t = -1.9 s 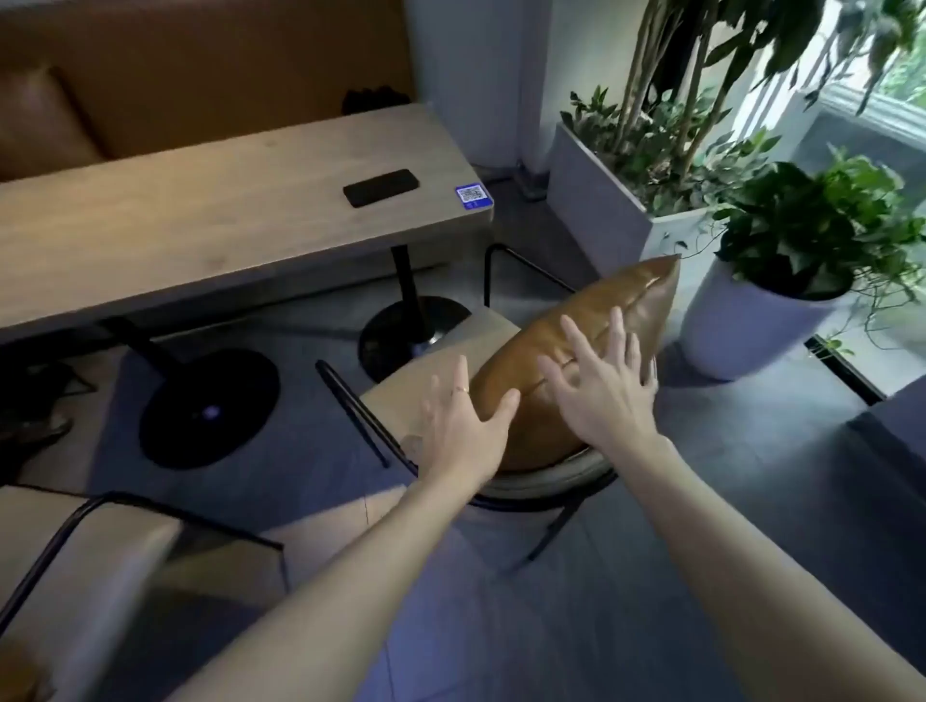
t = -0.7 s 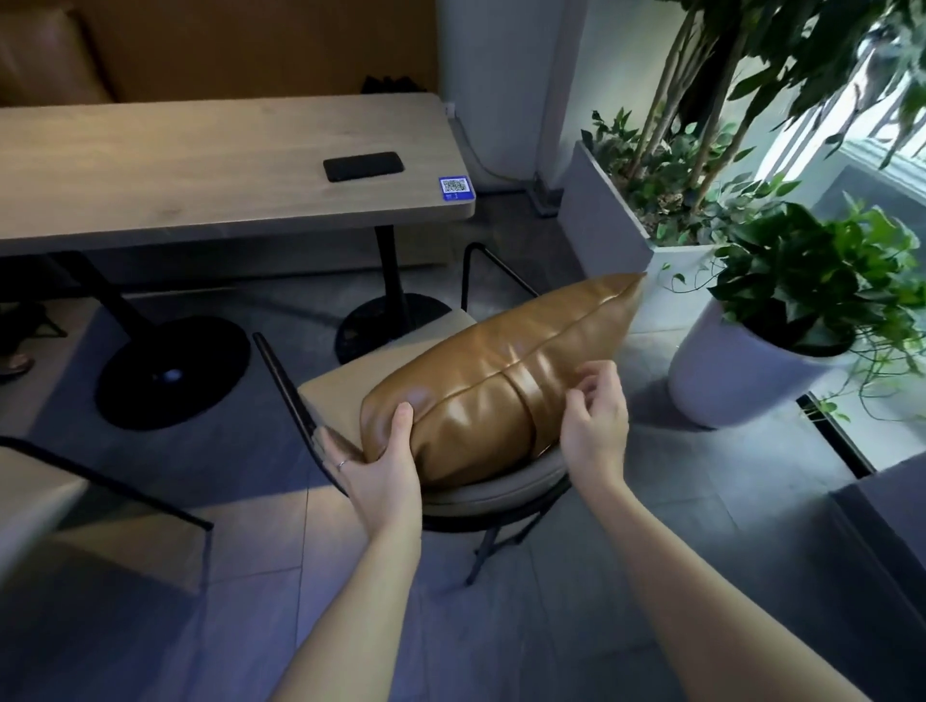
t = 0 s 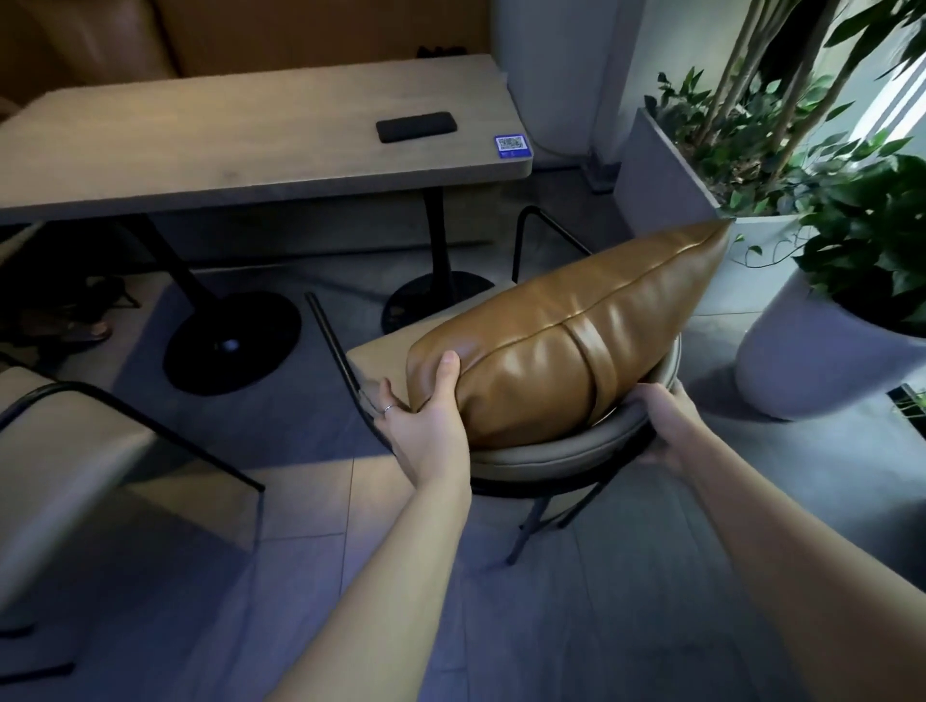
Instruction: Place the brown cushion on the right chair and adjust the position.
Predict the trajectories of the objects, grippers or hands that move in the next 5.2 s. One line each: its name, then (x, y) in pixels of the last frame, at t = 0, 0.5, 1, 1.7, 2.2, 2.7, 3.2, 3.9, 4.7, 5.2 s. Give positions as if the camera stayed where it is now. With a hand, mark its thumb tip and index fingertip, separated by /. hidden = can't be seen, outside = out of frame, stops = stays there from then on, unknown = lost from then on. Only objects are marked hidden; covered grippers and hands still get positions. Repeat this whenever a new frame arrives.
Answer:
brown leather cushion: (561, 344) (551, 354) (541, 339) (447, 296) (434, 272) (422, 279) (402, 260) (383, 251) (391, 267) (381, 266)
beige chair with black metal frame: (499, 412) (510, 410) (512, 413) (450, 385) (445, 372) (430, 375) (416, 361) (398, 371) (384, 380) (381, 382)
left hand: (443, 349)/(380, 371) (435, 352)/(379, 366) (423, 317)/(379, 329) (326, 265)/(292, 282) (485, 279)/(429, 206) (473, 398)/(448, 286) (440, 379)/(427, 263) (537, 271)/(516, 167) (522, 302)/(532, 200) (517, 300)/(529, 199)
right hand: (625, 401)/(638, 381) (617, 410)/(627, 394) (599, 397)/(621, 384) (489, 349)/(555, 347) (497, 334)/(548, 337) (486, 341)/(543, 349) (455, 324)/(519, 333) (505, 299)/(533, 335) (527, 282)/(548, 302) (524, 283)/(549, 305)

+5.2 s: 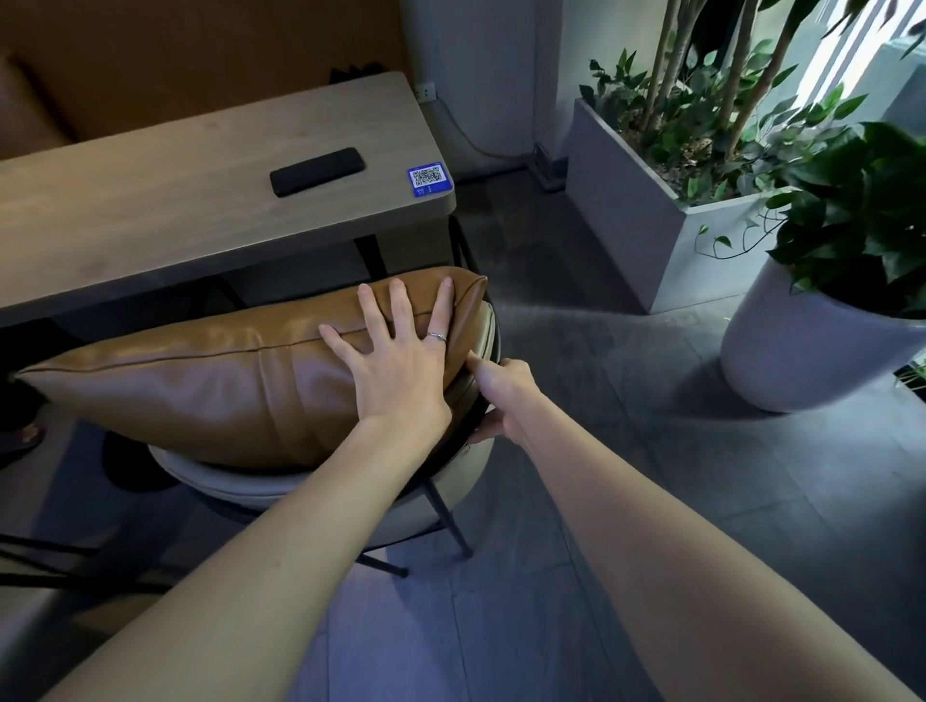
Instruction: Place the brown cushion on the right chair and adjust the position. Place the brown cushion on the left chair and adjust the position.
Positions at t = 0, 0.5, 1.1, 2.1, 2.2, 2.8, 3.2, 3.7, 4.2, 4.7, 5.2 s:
brown leather cushion: (268, 376) (270, 372) outside stops
beige chair with black metal frame: (333, 463) (349, 459) (321, 448) stops
tan-orange leather cushion: hidden hidden outside outside outside outside outside outside outside outside (11, 646)
beige chair with black metal frame: (36, 586) (36, 586) (36, 586) (36, 586) (36, 586) (36, 586) (36, 586) (36, 586) (36, 586) (36, 586) outside
left hand: (450, 385)/(438, 267) (446, 355)/(410, 274) outside unknown
right hand: (458, 359)/(497, 370) (463, 365)/(478, 353) outside/(47, 337) unknown

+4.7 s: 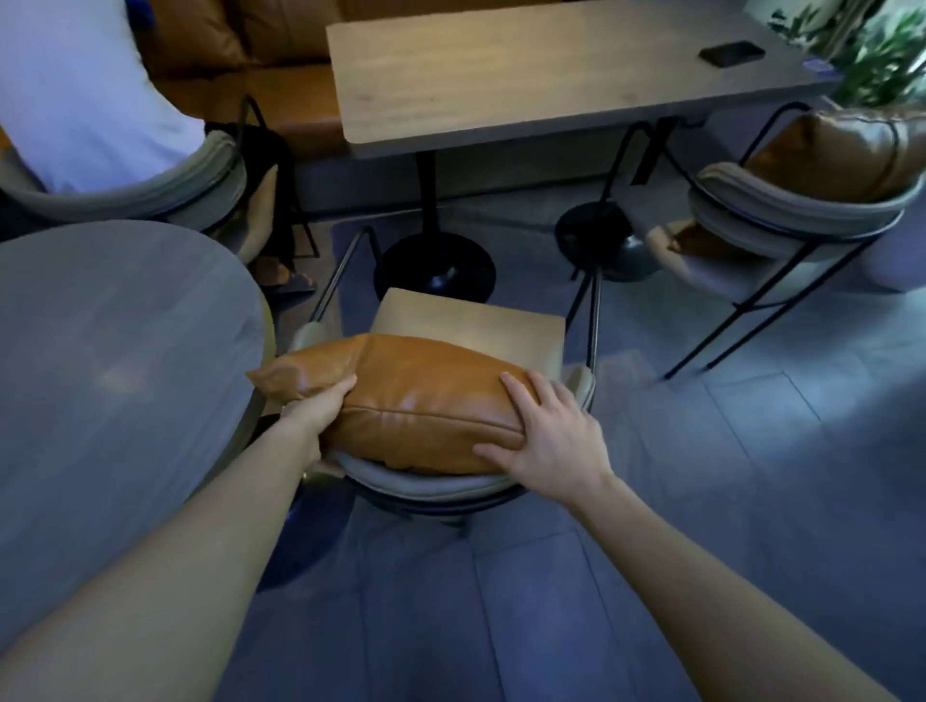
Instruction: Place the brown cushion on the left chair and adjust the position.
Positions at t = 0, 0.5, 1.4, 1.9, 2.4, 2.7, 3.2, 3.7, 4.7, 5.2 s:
tan-orange leather cushion: (412, 402) (452, 388) (496, 343) (498, 297) (491, 274) (501, 268) (514, 261) (535, 263) (546, 263) (540, 268)
beige chair with black metal frame: (449, 412) (450, 432) (485, 379) (490, 335) (480, 319) (483, 315) (493, 309) (509, 318) (520, 319) (518, 323)
left hand: (368, 369)/(316, 404) (357, 378)/(313, 410) (416, 316)/(372, 366) (428, 260)/(391, 309) (425, 226)/(387, 273) (416, 234)/(393, 279) (410, 224)/(385, 257) (439, 241)/(407, 273) (454, 237)/(421, 271) (443, 249)/(412, 274)
right hand: (475, 443)/(507, 369) (459, 473)/(536, 453) (527, 372)/(571, 349) (528, 304)/(562, 288) (514, 267)/(561, 258) (502, 280)/(512, 292) (483, 322)/(465, 299) (506, 307)/(493, 305) (511, 358)/(501, 314) (486, 349)/(490, 320)

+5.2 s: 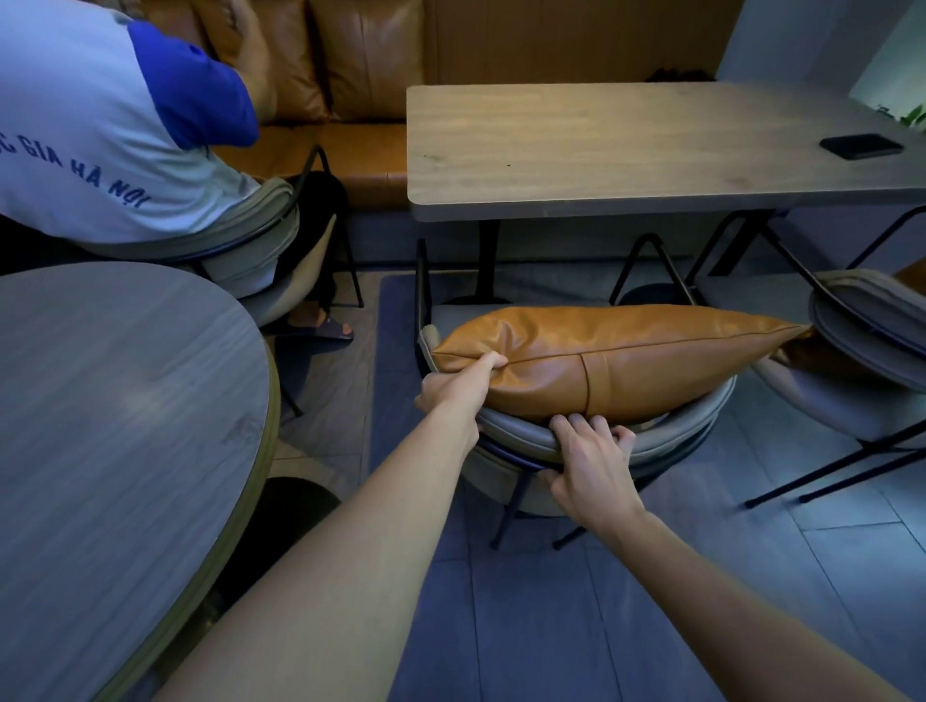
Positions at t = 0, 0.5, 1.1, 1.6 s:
left hand: (511, 351)/(464, 370) (512, 355)/(461, 373) (513, 336)/(466, 358) (519, 334)/(466, 358)
right hand: (548, 482)/(558, 445) (555, 466)/(559, 440) (558, 443)/(558, 419) (557, 444)/(558, 419)

